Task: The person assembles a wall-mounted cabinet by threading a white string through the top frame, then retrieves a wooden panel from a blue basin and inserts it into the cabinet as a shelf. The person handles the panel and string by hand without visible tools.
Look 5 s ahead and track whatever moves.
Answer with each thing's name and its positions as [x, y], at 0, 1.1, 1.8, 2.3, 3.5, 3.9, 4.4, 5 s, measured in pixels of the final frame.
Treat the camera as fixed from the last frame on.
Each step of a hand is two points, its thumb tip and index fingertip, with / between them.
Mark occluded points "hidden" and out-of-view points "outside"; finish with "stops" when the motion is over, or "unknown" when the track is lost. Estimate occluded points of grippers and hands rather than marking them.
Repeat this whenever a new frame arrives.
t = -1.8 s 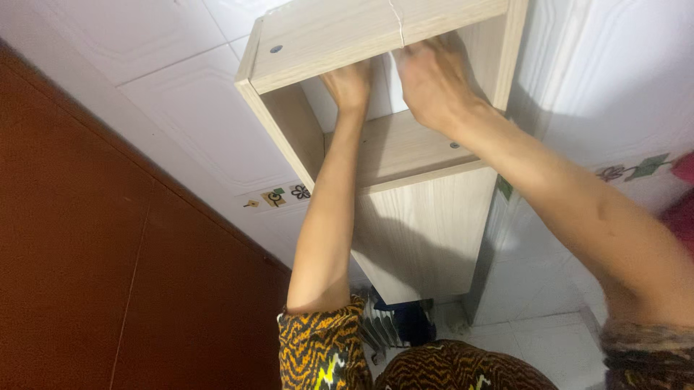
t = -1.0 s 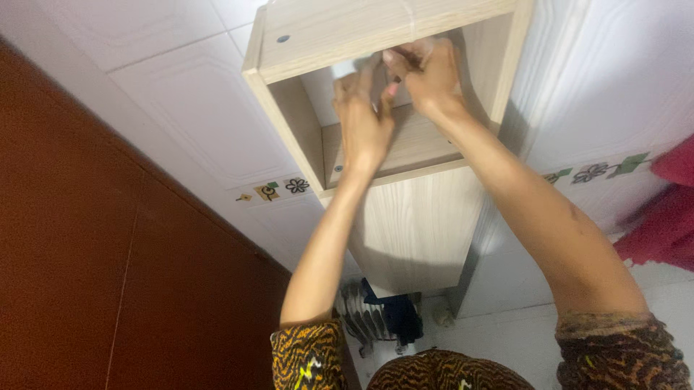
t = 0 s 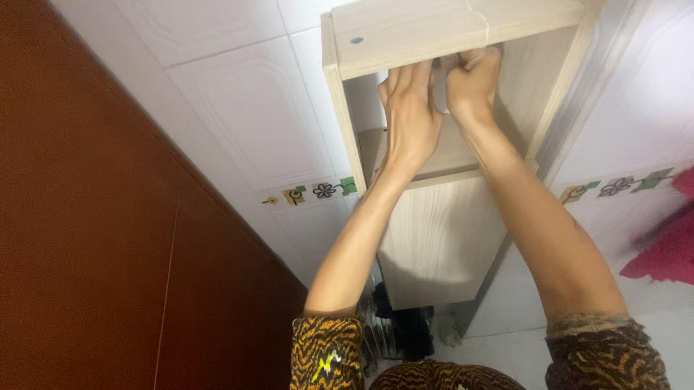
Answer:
left hand: [428, 85]/[429, 41] [420, 73]/[427, 48] [417, 66]/[414, 52] [421, 62]/[413, 53] [423, 54]/[420, 44] [389, 59]/[375, 55] [437, 69]/[435, 59] [428, 63]/[430, 49]
right hand: [452, 66]/[437, 46] [450, 50]/[456, 30] [450, 64]/[443, 37] [459, 67]/[445, 42] [452, 47]/[453, 34] [458, 44]/[455, 57] [448, 42]/[449, 31] [450, 17]/[444, 17]

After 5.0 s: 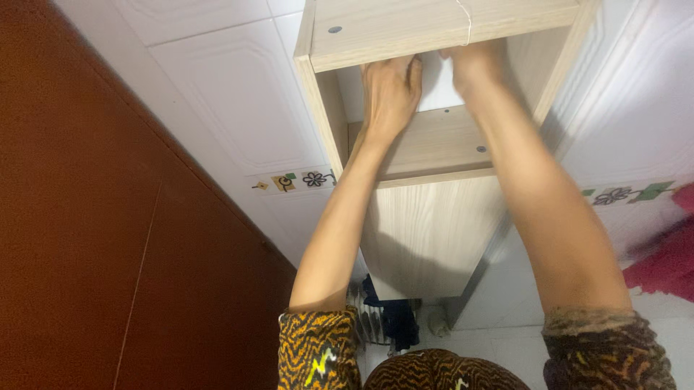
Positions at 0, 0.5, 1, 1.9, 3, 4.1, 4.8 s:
left hand: [418, 57]/[422, 41] [421, 65]/[422, 46] [416, 83]/[422, 57] [407, 44]/[408, 45] [405, 72]/[403, 51] [426, 72]/[430, 43] [375, 167]/[335, 134]
right hand: [447, 7]/[442, 6] [450, 41]/[456, 15] [450, 56]/[443, 34] [438, 43]/[445, 54] [432, 49]/[437, 34] [447, 50]/[441, 50] [509, 161]/[566, 135]

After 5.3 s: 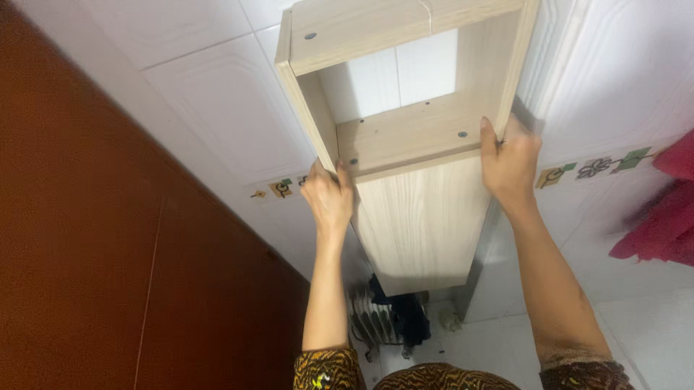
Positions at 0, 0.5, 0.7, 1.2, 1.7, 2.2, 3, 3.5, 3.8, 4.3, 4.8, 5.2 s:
light wood cabinet door: [420, 227] [420, 227] [420, 227] [420, 227] [420, 227] [420, 227] [420, 227] [422, 224] [446, 255] [502, 256] [428, 224] [427, 215]
left hand: [338, 164]/[333, 171] [339, 165]/[332, 176] [339, 165]/[332, 175] [337, 161]/[328, 169] [338, 166]/[330, 172] [338, 166]/[328, 174] [334, 164]/[329, 171] [350, 242]/[331, 228] [346, 329]/[333, 314] [363, 336]/[359, 330] [344, 325]/[351, 324] [354, 295]/[350, 291]
right hand: [485, 121]/[493, 124] [489, 124]/[496, 127] [489, 120]/[498, 126] [488, 121]/[496, 127] [489, 122]/[496, 124] [490, 121]/[497, 126] [485, 122]/[492, 123] [351, 206]/[356, 177] [424, 308]/[429, 281] [561, 300]/[544, 290] [339, 229]/[346, 196] [332, 203]/[346, 175]

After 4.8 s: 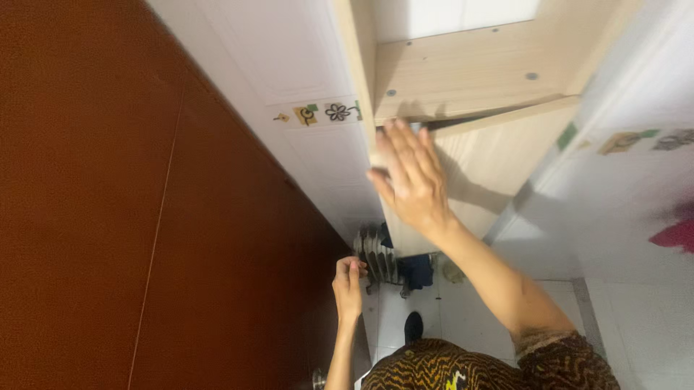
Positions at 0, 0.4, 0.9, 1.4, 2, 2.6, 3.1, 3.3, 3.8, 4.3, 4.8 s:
light wood cabinet door: [461, 175] [451, 158] [457, 157] [489, 176] [588, 237] [569, 234] [559, 238] [557, 239] [540, 233] [549, 243] [474, 184]
left hand: [353, 262]/[359, 262] [367, 236]/[363, 231] [397, 211]/[387, 199] [377, 216]/[373, 199] [397, 230]/[380, 217] [391, 185]/[382, 193] [390, 184]/[379, 191] [393, 186]/[382, 192] [393, 187]/[383, 193] [393, 195]/[380, 194] [348, 193]/[364, 186]
right hand: [364, 166]/[378, 129] [360, 136]/[382, 105] [371, 133]/[386, 109] [389, 211]/[409, 171] [651, 325]/outside [598, 315]/[612, 312] [581, 314]/[594, 314] [575, 316]/[589, 317] [533, 312]/[552, 309] [552, 331]/[571, 264] [359, 217]/[377, 168]

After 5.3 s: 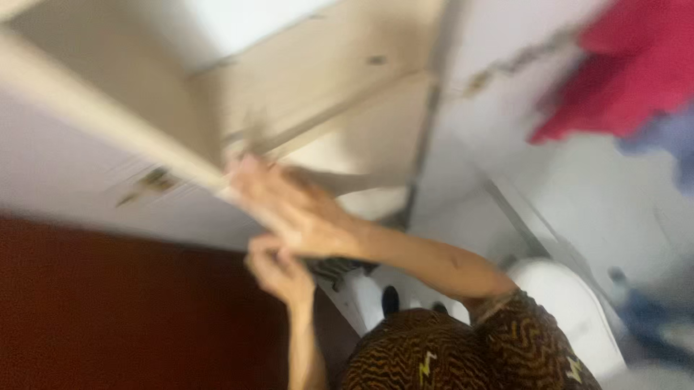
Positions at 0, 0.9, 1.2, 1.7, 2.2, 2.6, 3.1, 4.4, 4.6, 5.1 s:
left hand: [283, 248]/[279, 240] [543, 266]/[543, 255] [615, 317]/[614, 304] outside outside outside outside outside outside outside
right hand: [248, 243]/[242, 190] [568, 346]/[593, 339] outside outside outside outside outside outside outside outside

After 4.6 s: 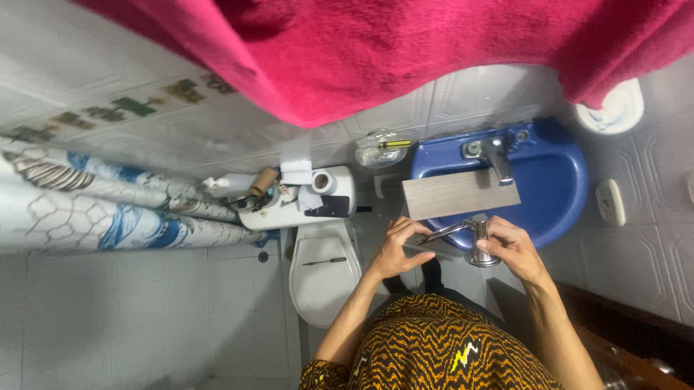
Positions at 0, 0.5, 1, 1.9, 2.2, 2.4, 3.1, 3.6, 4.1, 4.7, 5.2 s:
chrome towel ring: [464, 235] [460, 247] [469, 241] [400, 243] [378, 259] [367, 278] [359, 281] [349, 290] [291, 304] [263, 308] [263, 307]
left hand: [432, 253]/[428, 233] [409, 243]/[425, 248] [421, 243]/[430, 230] [384, 246]/[385, 248] [362, 253]/[362, 253] [348, 264]/[343, 263] [363, 304]/[338, 288] [322, 289]/[324, 288] [275, 311]/[277, 309] [243, 321]/[237, 297] [254, 311]/[243, 304]
right hand: [478, 245]/[478, 244] [482, 251]/[464, 237] [474, 236]/[454, 243] [412, 230]/[400, 222] [390, 257]/[390, 246] [384, 277]/[369, 265] [390, 254]/[367, 259] [345, 276]/[326, 264] [308, 292]/[304, 284] [290, 292]/[290, 285] [294, 295]/[290, 286]

